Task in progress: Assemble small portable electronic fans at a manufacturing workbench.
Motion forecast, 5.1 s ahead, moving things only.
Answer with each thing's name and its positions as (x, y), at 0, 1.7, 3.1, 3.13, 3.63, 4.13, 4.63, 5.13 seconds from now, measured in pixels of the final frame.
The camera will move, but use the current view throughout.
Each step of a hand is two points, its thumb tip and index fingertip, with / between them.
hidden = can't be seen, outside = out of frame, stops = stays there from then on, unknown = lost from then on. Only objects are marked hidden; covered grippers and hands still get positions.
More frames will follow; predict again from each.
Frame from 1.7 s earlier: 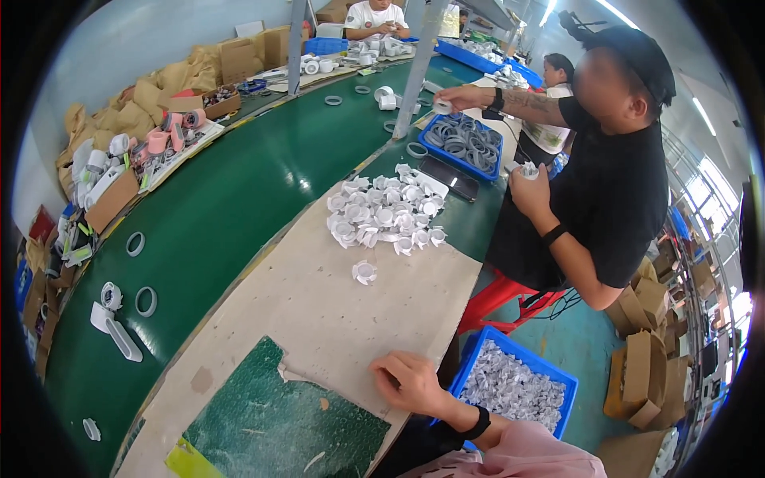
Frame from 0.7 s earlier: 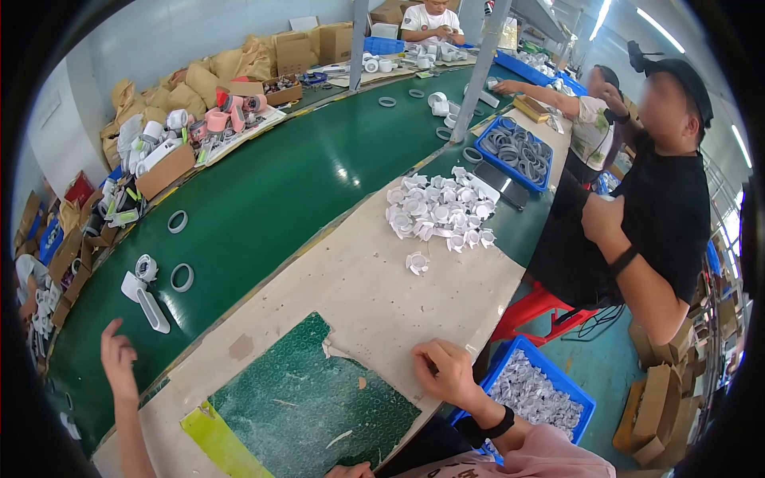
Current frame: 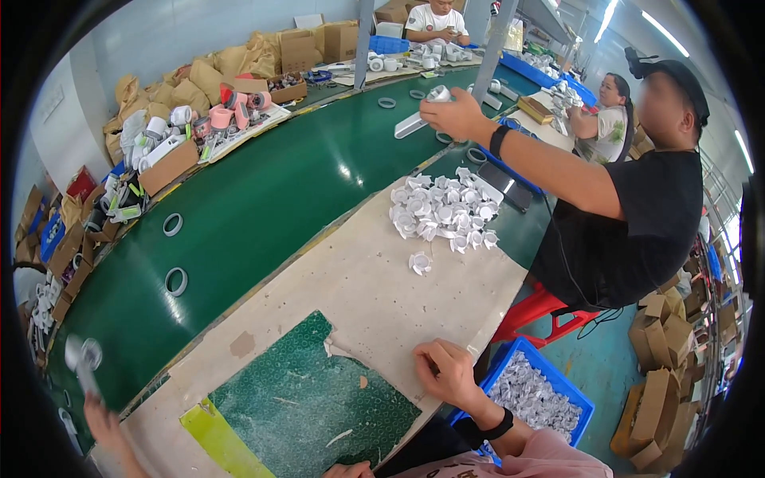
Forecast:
white handheld fan body: (426, 111) (426, 111) (426, 111) (426, 111) (426, 111) (426, 111) (426, 111) (372, 141)
small white pronged plastic cap: (421, 263) (421, 263) (421, 263) (421, 263) (421, 263) (410, 261) (375, 260) (369, 255)
left hand: (365, 468)/(364, 468) (368, 471)/(364, 467) (368, 477)/(363, 470) outside/(363, 469) (352, 469)/(362, 462) (347, 468)/(347, 456) (289, 334)/(285, 310) (361, 175)/(358, 143)
right hand: (425, 356)/(423, 354) (426, 356)/(423, 355) (426, 357)/(423, 355) (426, 357)/(423, 355) (419, 354)/(419, 349) (412, 271)/(415, 251) (370, 268)/(373, 249) (365, 268)/(369, 249)

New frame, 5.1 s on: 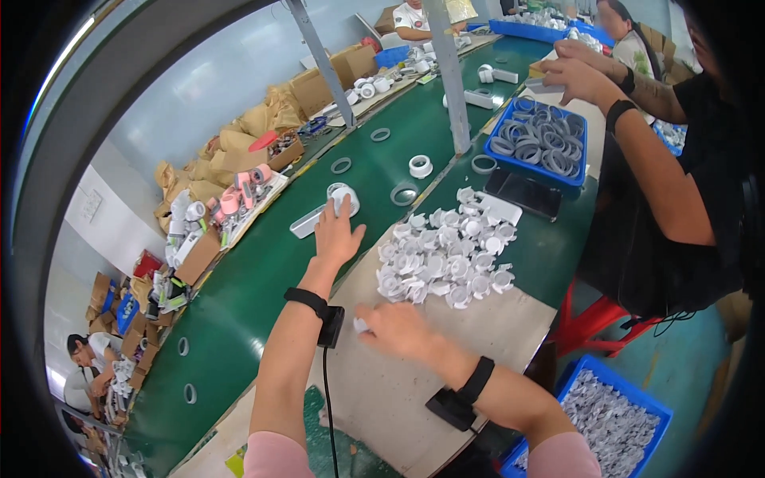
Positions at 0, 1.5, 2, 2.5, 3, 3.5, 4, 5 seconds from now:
white handheld fan body: (331, 207) (255, 317) (232, 343) (165, 405) (183, 407) (195, 403) (188, 388) (178, 360)
small white pronged plastic cap: (361, 324) (371, 316) (373, 313) (193, 350) (197, 365) (201, 366) (203, 365) (207, 340)
left hand: (359, 228)/(344, 197) (273, 326)/(248, 307) (236, 326)/(222, 303) (176, 383)/(183, 340) (191, 375)/(200, 343) (200, 376)/(210, 344) unknown
right hand: (364, 334)/(366, 314) (370, 325)/(376, 308) (366, 317)/(378, 297) (205, 316)/(205, 327) (206, 328)/(219, 356) (206, 334)/(226, 364) (211, 332)/(229, 363) (219, 331)/(236, 333)

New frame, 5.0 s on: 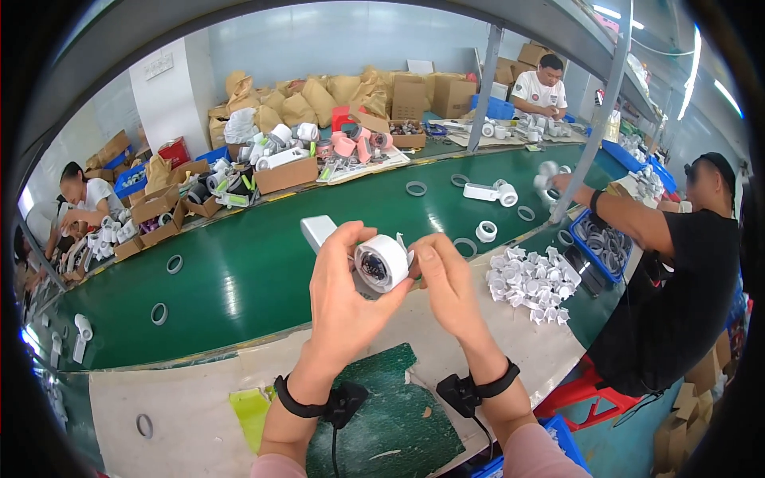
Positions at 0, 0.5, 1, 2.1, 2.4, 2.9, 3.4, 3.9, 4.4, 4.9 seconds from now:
white handheld fan body: (371, 258) (401, 288) (387, 288) (346, 251) (326, 260) (326, 260) (326, 260) (326, 260) hidden hidden
left hand: (405, 282)/(365, 227) (412, 289)/(390, 225) (388, 280)/(392, 235) (333, 228)/(327, 210) (351, 248)/(328, 207) (271, 367)/(277, 319) (288, 275)/(299, 260) (182, 318)/(186, 309) (254, 359)/(261, 346) (329, 393)/(339, 378)
right hand: (419, 252)/(415, 262) (390, 275)/(407, 260) (391, 277)/(407, 247) (391, 266)/(408, 229) (386, 286)/(394, 254) (437, 472)/(425, 473) outside outside outside outside

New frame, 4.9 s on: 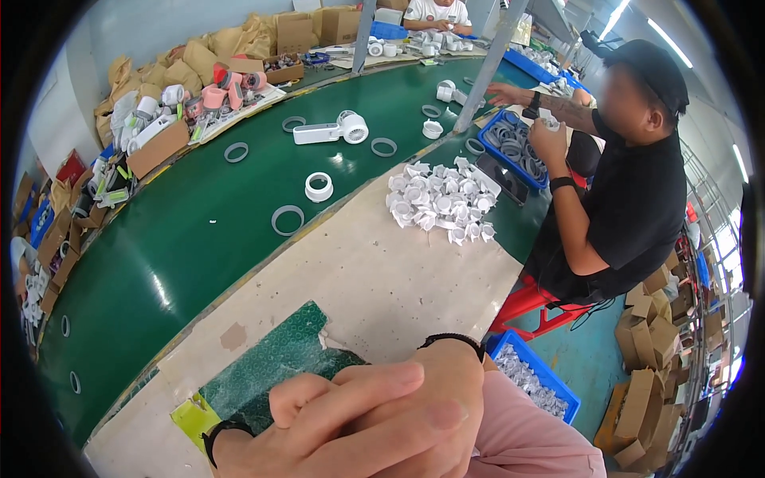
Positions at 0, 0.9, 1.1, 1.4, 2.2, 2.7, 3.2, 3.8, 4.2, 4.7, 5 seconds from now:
white handheld fan body: (335, 129) (335, 129) (335, 129) (335, 129) (335, 129) (308, 148) (294, 222) (364, 327) (367, 338) (370, 345) (368, 347)
small white pronged plastic cap: hidden hidden hidden hidden hidden hidden hidden hidden (458, 228) (446, 231) (442, 248)
left hand: (243, 389)/(245, 370) (384, 376)/(399, 350) (400, 375)/(417, 345) (423, 374)/(445, 339) (385, 444)/(410, 402) (392, 450)/(400, 413) (295, 253)/(254, 190) (373, 320)/(367, 284) (369, 350)/(374, 304) (376, 353)/(367, 309) (373, 357)/(374, 312)
right hand: outside outside outside outside (311, 170)/(314, 157) (327, 161)/(334, 126) (347, 243)/(326, 207) (406, 359)/(407, 323) (456, 238)/(473, 232) (439, 244)/(452, 220) (439, 265)/(449, 237)

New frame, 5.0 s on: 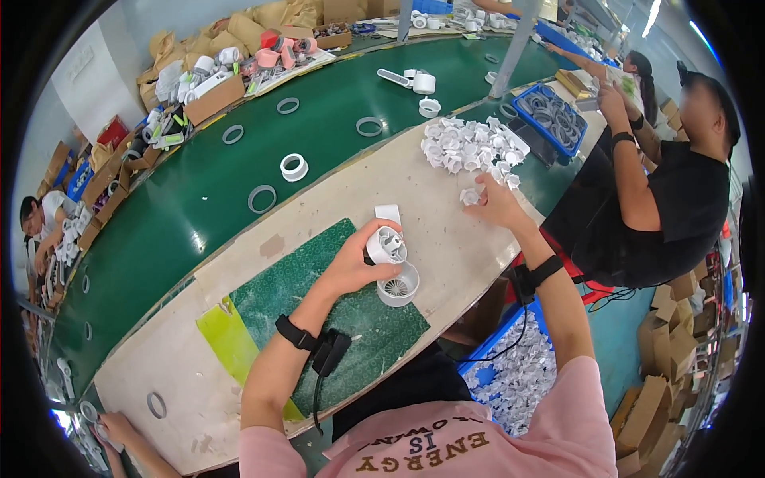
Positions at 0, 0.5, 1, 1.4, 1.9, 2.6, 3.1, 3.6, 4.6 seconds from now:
white handheld fan body: (391, 257) (391, 256) (386, 263) (387, 263) (397, 265) (394, 268) (383, 264) (246, 197) (192, 205)
white handheld fan body: (412, 81) (412, 81) (412, 81) (412, 81) (412, 81) (412, 81) (412, 81) (412, 81) (364, 99)
small white pronged plastic cap: (471, 196) (425, 236) (417, 244) (416, 245) (422, 251) hidden hidden hidden hidden
left hand: (395, 274)/(400, 233) (407, 273)/(402, 227) (413, 275)/(406, 235) (413, 276)/(404, 236) (418, 281)/(416, 229) (408, 272)/(396, 237) (410, 258)/(397, 229) (261, 192)/(222, 184) (361, 230)/(363, 225)
right hand: (467, 210)/(478, 187) (425, 251)/(421, 220) (423, 256)/(409, 228) (427, 254)/(409, 228) (437, 268)/(423, 231) (402, 275)/(400, 239) (387, 261)/(390, 232) (422, 264)/(428, 233) (392, 119)/(391, 94)

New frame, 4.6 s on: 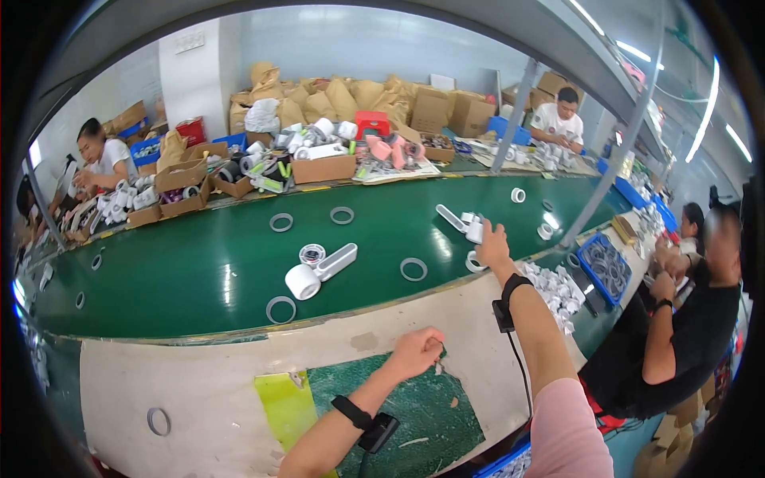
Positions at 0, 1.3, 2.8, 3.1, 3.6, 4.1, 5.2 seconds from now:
white handheld fan body: (466, 225) (465, 386) (447, 403) (444, 403) (451, 401) (458, 403) (282, 278)
small white pronged plastic cap: hidden (539, 302) (486, 382) (485, 382) (485, 381) (481, 382) hidden
left hand: (441, 345)/(442, 341) (460, 385)/(456, 350) (473, 396)/(468, 378) (472, 394)/(468, 382) (479, 398)/(485, 369) (487, 402)/(493, 367) (323, 266)/(291, 237)
right hand: (481, 248)/(486, 225) (527, 315)/(538, 300) (485, 375)/(494, 388) (481, 382)/(496, 388) (484, 400)/(496, 382) (478, 397)/(495, 382) (489, 351)/(494, 334)

